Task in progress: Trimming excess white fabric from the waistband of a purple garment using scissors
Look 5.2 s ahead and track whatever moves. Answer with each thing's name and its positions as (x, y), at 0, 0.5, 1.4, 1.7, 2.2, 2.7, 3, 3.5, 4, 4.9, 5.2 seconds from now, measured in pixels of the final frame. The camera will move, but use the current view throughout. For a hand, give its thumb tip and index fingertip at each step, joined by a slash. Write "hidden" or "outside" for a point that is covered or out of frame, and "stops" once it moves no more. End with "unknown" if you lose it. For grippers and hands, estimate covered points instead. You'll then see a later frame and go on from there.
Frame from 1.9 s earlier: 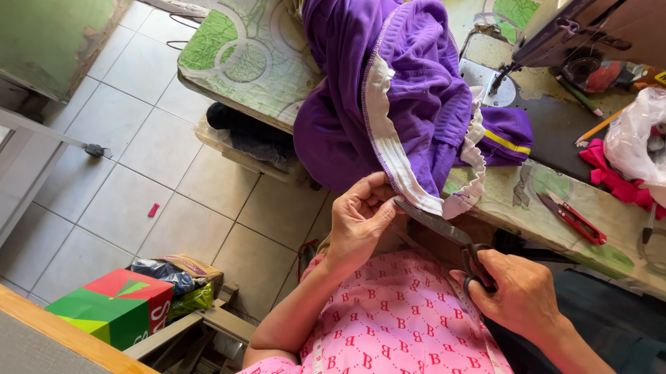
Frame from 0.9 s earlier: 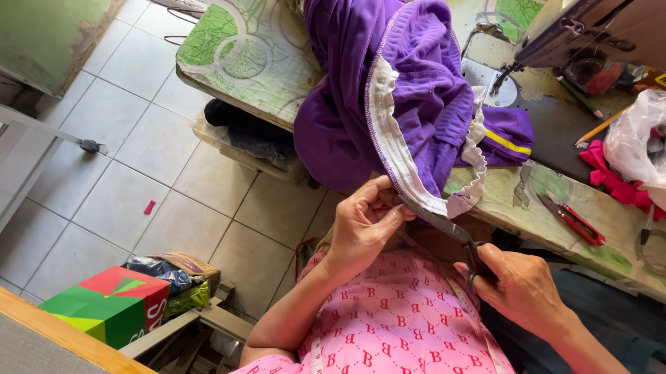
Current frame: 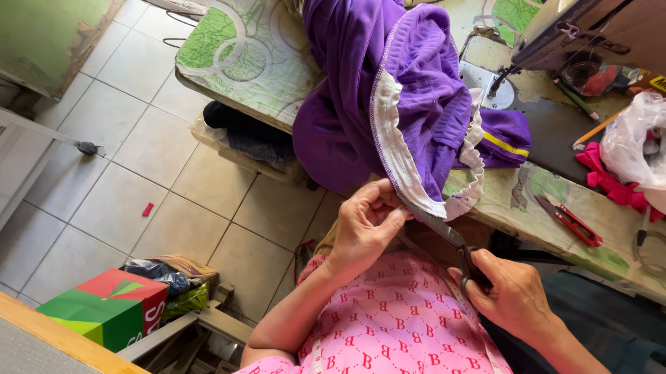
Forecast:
purple garment with yellow stripe: (387, 98) (385, 99) (388, 95) (389, 95) (393, 95) (395, 91) (397, 91) (401, 87) stops
large black scissors: (452, 236) (449, 236) (445, 234) (452, 234) (453, 234) (444, 240) (443, 242) (439, 241) (439, 239) (447, 239) (456, 240)
white elastic fabric strip: (445, 211) (444, 211) (444, 211) (445, 214) (445, 215) (450, 216) (455, 215) (458, 214) stops
left hand: (409, 210)/(408, 191) (416, 216)/(412, 206) (411, 207)/(408, 190) (414, 212)/(412, 192) (405, 202)/(403, 182) (412, 211)/(409, 186) (412, 210)/(414, 191) (414, 207)/(413, 181) (420, 209)/(423, 199) (409, 173)/(403, 166) (419, 180)/(415, 166)
right hand: (466, 276)/(478, 272) (456, 275)/(474, 271) (452, 277)/(470, 273) (452, 276)/(464, 268) (460, 274)/(459, 257) (454, 283)/(462, 278) (456, 284)/(462, 277) (446, 282)/(457, 277) (440, 278)/(459, 276) (457, 275)/(466, 274) (462, 277)/(472, 271)

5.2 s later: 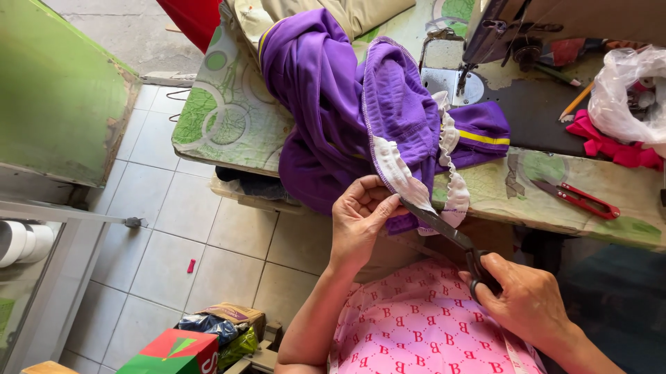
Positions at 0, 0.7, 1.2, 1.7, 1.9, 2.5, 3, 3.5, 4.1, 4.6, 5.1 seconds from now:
large black scissors: (462, 242) (449, 236) (450, 237) (443, 236) stops
right hand: (477, 278)/(485, 270) (462, 273)/(477, 266) (476, 280)/(478, 264) (466, 275)/(472, 269) (468, 277)/(469, 257) (461, 278)/(468, 266) (466, 274)/(473, 261) (452, 280)/(472, 271) (458, 277)/(473, 271) stops

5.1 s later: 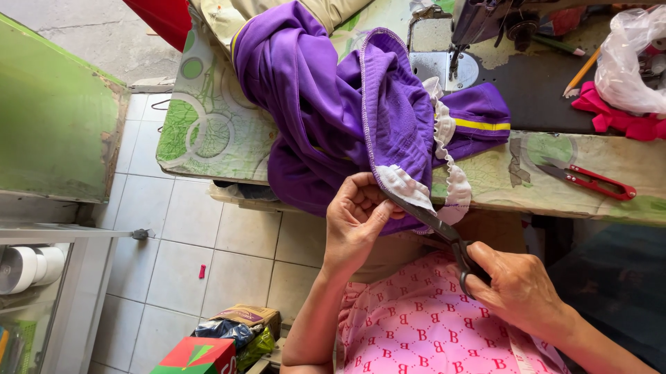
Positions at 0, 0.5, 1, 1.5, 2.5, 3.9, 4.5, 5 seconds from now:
purple garment with yellow stripe: (350, 116) (349, 116) (350, 117) (350, 118) (354, 117) (358, 119) (366, 115) (365, 126)
large black scissors: (447, 232) (442, 228) (445, 226) (439, 225) (438, 226) (439, 215) (509, 183) (569, 118)
white elastic fabric strip: (450, 214) (450, 214) (451, 213) (451, 212) (454, 211) (461, 210) (463, 215) (456, 223)
left hand: (392, 201)/(385, 182) (392, 200)/(382, 182) (384, 190)/(374, 176) (391, 197)/(382, 179) (389, 197)/(375, 179) (395, 196)/(374, 168) (368, 178)/(375, 168) (303, 115)/(324, 114)
right hand: (469, 273)/(478, 266) (448, 268)/(471, 262) (456, 262)/(470, 258) (444, 263)/(468, 259) (453, 265)/(465, 255) (446, 259)/(466, 250) (503, 216)/(512, 202) (543, 157)/(558, 127)

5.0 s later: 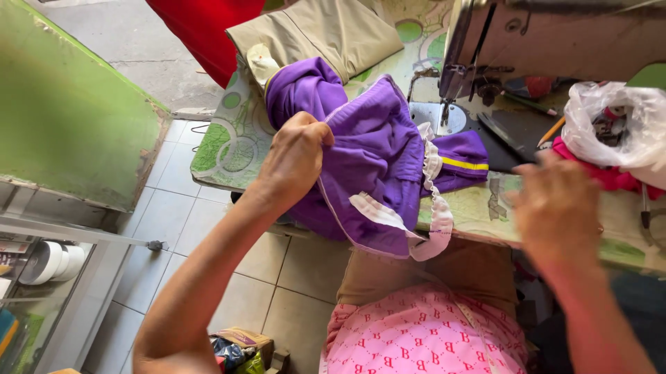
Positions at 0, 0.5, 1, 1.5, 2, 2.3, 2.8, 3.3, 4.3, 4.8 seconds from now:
purple garment with yellow stripe: (362, 156) (338, 147) (340, 143) (356, 147) (348, 140) (342, 140) (344, 161) (296, 168) (327, 217) (389, 215)
white elastic fabric strip: (433, 243) (440, 235) (526, 257) (458, 264) (434, 225) (461, 231) (576, 332) hidden hidden hidden
left hand: (313, 143)/(330, 143) (229, 13)/(213, 2) (242, 36)/outside (440, 213)/(461, 201) (417, 206)/(412, 194) (400, 189)/(388, 196) (314, 115)/(309, 107) (219, 74)/(219, 83) (99, 241)/(101, 219) (219, 182)/(223, 182)
right hand: (514, 196)/(523, 171) (489, 267)/(477, 246) (614, 297)/(594, 289) (489, 305)/(492, 270) (444, 236)/(439, 234) (521, 258)/(520, 251) (592, 320)/(586, 288) (359, 114)/(351, 108) (602, 89)/(578, 97) (582, 134)/(560, 121)

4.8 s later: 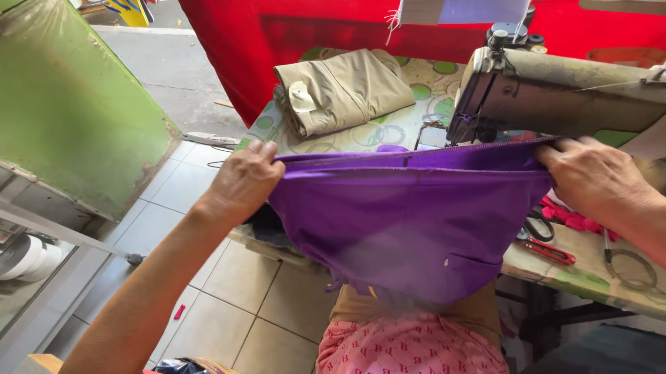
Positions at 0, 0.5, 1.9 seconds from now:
purple garment with yellow stripe: (406, 218) (431, 230) (414, 214)
left hand: (265, 173)/(268, 173) (302, 228)/(306, 236) (265, 152)/(251, 139)
right hand: (559, 171)/(543, 160) (544, 169)/(527, 161) (586, 189)/(595, 176)

